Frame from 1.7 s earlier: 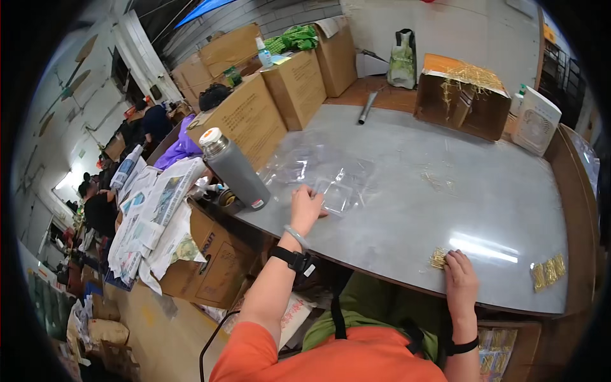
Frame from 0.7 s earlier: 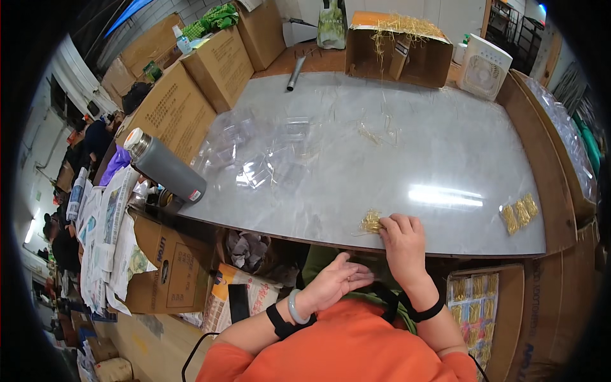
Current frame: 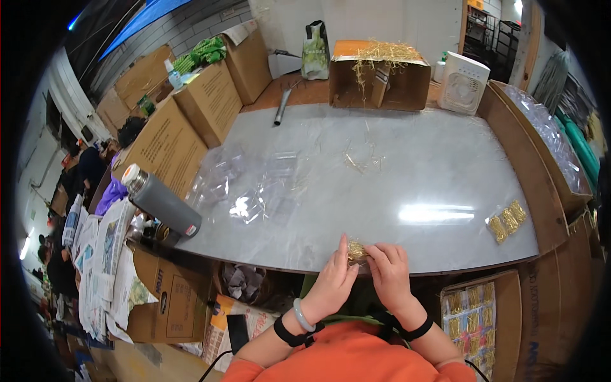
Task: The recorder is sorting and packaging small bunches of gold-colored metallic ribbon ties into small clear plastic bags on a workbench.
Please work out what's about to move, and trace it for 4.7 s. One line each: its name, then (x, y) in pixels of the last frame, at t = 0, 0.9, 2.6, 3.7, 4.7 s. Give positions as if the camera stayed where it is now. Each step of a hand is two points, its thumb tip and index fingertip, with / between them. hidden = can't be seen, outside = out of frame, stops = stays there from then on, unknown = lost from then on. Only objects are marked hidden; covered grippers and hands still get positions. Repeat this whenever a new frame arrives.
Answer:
small clear plastic packet: (356, 255) (364, 256) (374, 255) (374, 247) (369, 247)
bunch of gold ties: (356, 252) (364, 254) (375, 255) (374, 245) (369, 245)
left hand: (353, 266)/(340, 232) (358, 266)/(351, 232) (367, 268)/(370, 246) (377, 261)/(363, 232) (374, 252)/(365, 232)
right hand: (370, 259)/(368, 247) (384, 257)/(380, 241) (390, 245)/(391, 238) (388, 248)/(383, 232) (385, 238)/(381, 229)

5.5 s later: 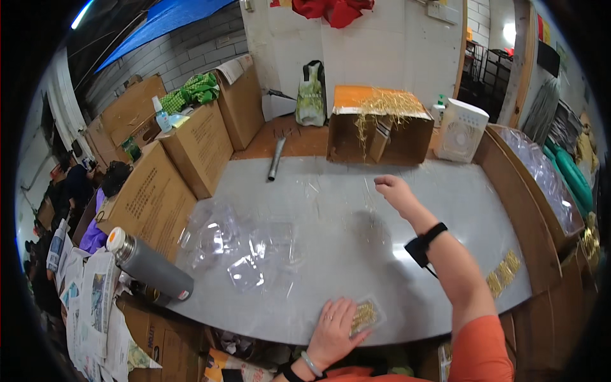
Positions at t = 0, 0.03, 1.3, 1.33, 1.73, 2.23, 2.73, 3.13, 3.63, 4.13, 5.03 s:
small clear plastic packet: (364, 316) (362, 316) (355, 317) (357, 317) (354, 318) (355, 317) (357, 313) (357, 313) (357, 317) (356, 315) (349, 320)
bunch of gold ties: (363, 316) (360, 316) (356, 317) (357, 317) (355, 318) (355, 317) (358, 313) (357, 313) (357, 317) (356, 315) (349, 320)
loose bunch of gold ties: (359, 240) (359, 240) (359, 240) (359, 240) (359, 240) (355, 244) (335, 237) (373, 256) stops
right hand: (372, 192)/(371, 183) (370, 181)/(371, 172) (298, 218)/(292, 203) (303, 226)/(294, 209) (374, 220)/(370, 212) (362, 252)/(352, 236) (303, 265)/(290, 246) (353, 234)/(352, 224) (310, 202)/(303, 204) (322, 196)/(310, 194) (421, 172)/(423, 161)

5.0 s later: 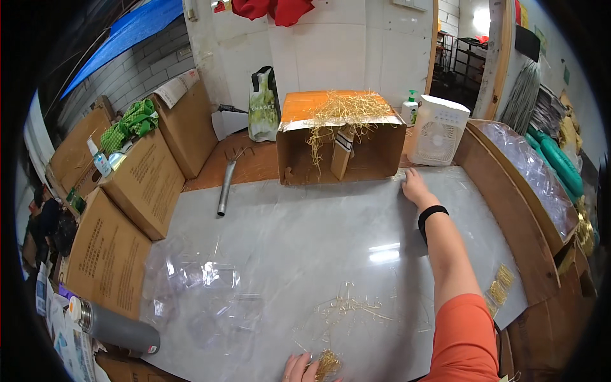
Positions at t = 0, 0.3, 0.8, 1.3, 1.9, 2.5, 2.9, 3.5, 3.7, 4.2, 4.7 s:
small clear plastic packet: (327, 365) (327, 367) (328, 365) (327, 381) outside (307, 365) outside (306, 356) (290, 354) stops
bunch of gold ties: (327, 364) (327, 365) (328, 364) (327, 381) outside (308, 365) outside (308, 355) (290, 354) stops
loose bunch of gold ties: (349, 307) (349, 307) (345, 305) (355, 308) (355, 311) (378, 324) (379, 315) (386, 327) (383, 329) (367, 357) (373, 362)
left hand: (332, 378)/(318, 359) (327, 381)/(315, 364) (337, 374)/(317, 358) outside/(324, 363) outside/(298, 369) (308, 375)/(299, 347) outside/(312, 366) (311, 367)/(305, 346) (353, 380)/(346, 360) (360, 374)/(344, 342) (363, 374)/(366, 352)
right hand: (402, 182)/(404, 169) (395, 186)/(394, 177) (374, 303)/(368, 277) (399, 348)/(408, 307) (324, 357)/(311, 334) (375, 344)/(366, 323) (327, 351)/(307, 341) (393, 356)/(406, 323) (395, 355)/(404, 328) (402, 362)/(402, 347) (381, 365)/(382, 345)

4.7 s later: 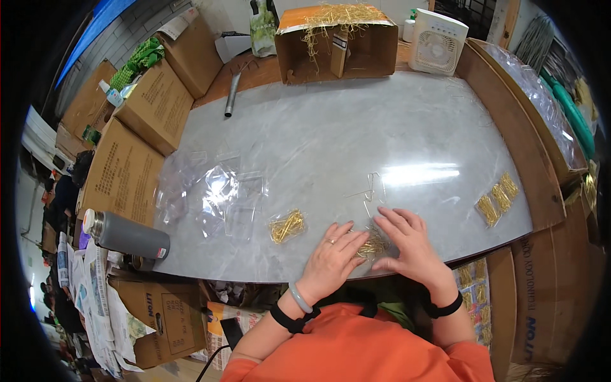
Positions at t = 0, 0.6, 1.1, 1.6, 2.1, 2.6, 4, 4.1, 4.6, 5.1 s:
loose bunch of gold ties: (371, 244) (370, 249) (364, 246) (373, 245) (368, 242) (350, 249) (364, 244) (369, 246) (377, 241) (368, 241)
left hand: (362, 262)/(364, 232) (365, 263)/(362, 233) (364, 257)/(348, 217) (369, 264)/(368, 230) (361, 255)/(365, 225) (345, 267)/(338, 228) (353, 263)/(356, 225) (355, 263)/(357, 226) (365, 254)/(365, 227) (361, 258)/(364, 224)
right hand: (379, 249)/(379, 222) (389, 202)/(400, 193) (369, 222)/(357, 220) (400, 257)/(402, 244) (367, 257)/(376, 225) (363, 261)/(362, 241) (369, 257)/(368, 229) (375, 259)/(379, 226) (396, 258)/(398, 220) (377, 252)/(377, 225)

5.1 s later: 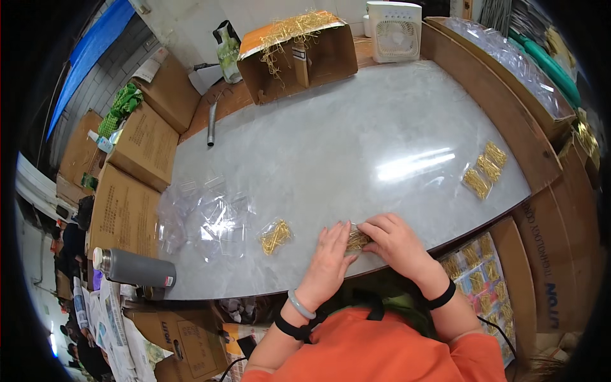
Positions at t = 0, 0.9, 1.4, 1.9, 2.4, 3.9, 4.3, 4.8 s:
small clear plastic packet: (276, 237) (276, 237) (276, 237) (276, 237) (276, 237) (281, 233) (292, 263) (318, 283)
bunch of gold ties: (276, 237) (276, 237) (276, 237) (276, 237) (276, 237) (282, 232) (292, 263) (318, 282)
loose bunch of gold ties: (357, 239) (340, 247) (344, 244) (351, 239) (359, 239) (333, 250) (344, 249) (344, 249)
left hand: (353, 257)/(348, 223) (335, 254)/(325, 250) (337, 243)/(333, 241) (348, 252)/(348, 218) (348, 254)/(351, 228) (269, 244)/(271, 253) (275, 271)/(283, 273) (298, 290)/(300, 267)
right hand: (368, 248)/(361, 221) (354, 256)/(345, 235) (353, 257)/(347, 231) (362, 258)/(353, 226) (368, 249)/(363, 217) (348, 251)/(335, 238) (322, 263)/(318, 242) (343, 287)/(339, 266)

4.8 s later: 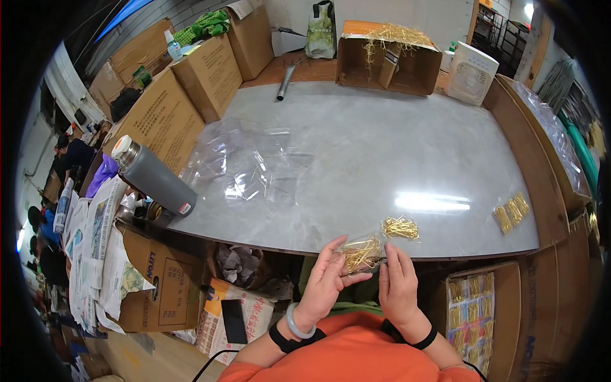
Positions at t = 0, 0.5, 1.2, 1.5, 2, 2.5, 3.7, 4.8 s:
small clear plastic packet: (361, 256) (376, 272) (369, 279) (370, 285) (370, 279) (370, 276) (370, 280) (388, 235)
bunch of gold ties: (361, 255) (376, 271) (373, 274) (371, 276) (369, 278) (368, 275) (371, 279) (387, 237)
loose bunch of gold ties: (400, 228) (400, 228) (400, 228) (400, 228) (400, 228) (400, 228) (372, 255) (390, 232)
left hand: (340, 256)/(345, 236) (358, 269)/(368, 250) (367, 276)/(372, 253) (365, 285)/(368, 254) (361, 279)/(365, 255) (361, 272)/(369, 253) (354, 269)/(365, 264) (383, 249)/(377, 217)
right hand: (380, 268)/(387, 244) (391, 271)/(398, 262) (374, 273)/(373, 266) (375, 278)/(375, 273) (377, 271)/(377, 267) (381, 270)/(379, 263) (394, 266)/(381, 247) (402, 250)/(410, 219)

